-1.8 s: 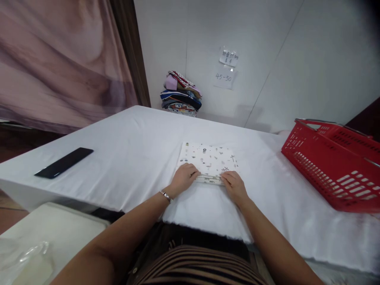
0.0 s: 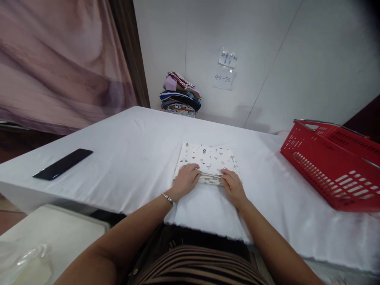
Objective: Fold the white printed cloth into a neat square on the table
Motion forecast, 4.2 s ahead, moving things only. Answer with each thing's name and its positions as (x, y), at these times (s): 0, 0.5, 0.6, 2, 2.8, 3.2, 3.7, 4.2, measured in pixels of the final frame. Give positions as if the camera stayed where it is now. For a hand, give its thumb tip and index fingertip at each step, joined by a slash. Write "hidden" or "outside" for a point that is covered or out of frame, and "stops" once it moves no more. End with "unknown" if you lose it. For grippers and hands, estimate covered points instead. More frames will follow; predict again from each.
left hand: (199, 174)/(201, 176) (199, 178)/(201, 180) (199, 178)/(201, 179) (197, 181)/(204, 178) (197, 182)/(204, 179) (204, 179)/(205, 175) (198, 153)/(194, 146) (199, 153)/(195, 146)
right hand: (224, 180)/(219, 178) (223, 181)/(219, 179) (223, 182)/(219, 178) (229, 185)/(225, 176) (216, 156)/(218, 151) (217, 158)/(221, 152) (217, 158)/(220, 152) (208, 154)/(212, 148)

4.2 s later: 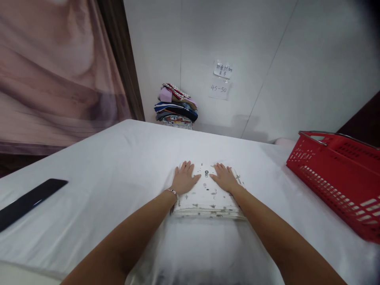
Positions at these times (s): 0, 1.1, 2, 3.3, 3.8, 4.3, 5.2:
left hand: (199, 175)/(194, 165) (179, 218)/(175, 209) (173, 216)/(174, 214) (196, 218)/(196, 197) (204, 195)/(199, 181) (201, 196)/(197, 181) (201, 196)/(197, 181)
right hand: (210, 175)/(213, 166) (236, 198)/(233, 187) (240, 221)/(235, 201) (225, 211)/(222, 193) (224, 194)/(223, 183) (221, 187)/(221, 177) (236, 181)/(238, 172)

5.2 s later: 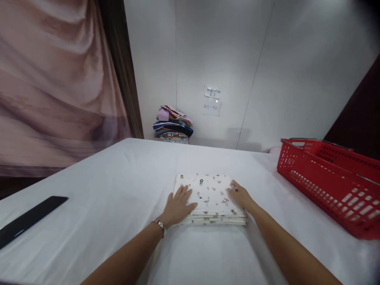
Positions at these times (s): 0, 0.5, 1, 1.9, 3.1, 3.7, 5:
left hand: (196, 203)/(192, 190) (198, 203)/(194, 190) (197, 202)/(193, 189) (189, 217)/(191, 211) (243, 212)/(242, 212) (241, 206)/(240, 209) (240, 208)/(239, 208)
right hand: (230, 188)/(232, 179) (230, 193)/(234, 194) (233, 197)/(233, 194) (251, 218)/(247, 213) (250, 212)/(251, 209) (252, 211)/(251, 211) (248, 214)/(250, 221)

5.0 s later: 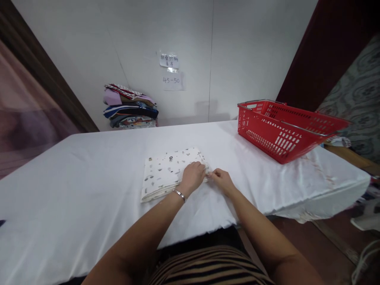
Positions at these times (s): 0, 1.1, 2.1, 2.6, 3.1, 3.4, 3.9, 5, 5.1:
left hand: (204, 171)/(203, 172) (206, 179)/(207, 179) (149, 200)/(158, 194) (168, 181)/(168, 174) (168, 173)/(166, 166) (165, 170)/(161, 162) (149, 167)/(145, 164) stops
right hand: (210, 173)/(213, 178) (209, 173)/(210, 173) (210, 177)/(207, 175) (195, 170)/(191, 167) (183, 168)/(184, 160) (187, 160)/(188, 152) (197, 155)/(200, 149) stops

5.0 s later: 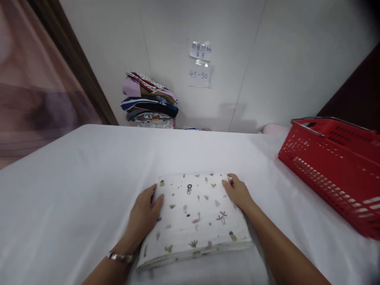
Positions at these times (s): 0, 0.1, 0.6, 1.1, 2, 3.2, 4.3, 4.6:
white printed cloth: (194, 215) (195, 214) (196, 212) (193, 210) (223, 194) (228, 210) (227, 217) (227, 217)
left hand: (161, 195)/(156, 185) (161, 196)/(156, 185) (161, 197)/(153, 188) (161, 195)/(153, 182) (162, 193)/(162, 183) (203, 221)/(199, 211) (202, 224)/(200, 209) (204, 228)/(201, 209)
right hand: (224, 181)/(226, 177) (224, 184)/(227, 176) (223, 190)/(229, 178) (227, 205)/(235, 190) (234, 182)/(238, 181) (252, 208)/(252, 197) (217, 274)/(209, 257) (218, 270)/(213, 268)

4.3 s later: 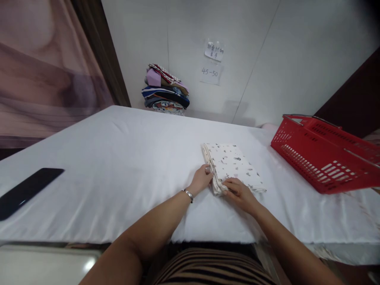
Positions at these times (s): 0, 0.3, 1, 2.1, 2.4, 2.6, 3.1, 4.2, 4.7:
left hand: (213, 174)/(211, 167) (215, 176)/(212, 167) (212, 176)/(211, 171) (211, 174)/(211, 174) (219, 168)/(221, 163) (218, 168)/(220, 166) (216, 167)/(216, 162) (213, 168)/(208, 160) (213, 167)/(207, 159)
right hand: (225, 192)/(219, 186) (226, 189)/(222, 191) (223, 195)/(217, 188) (221, 197)/(213, 186) (221, 201)/(213, 187) (231, 180)/(225, 173) (238, 166)/(237, 161) (219, 156)/(217, 150) (230, 155)/(230, 150)

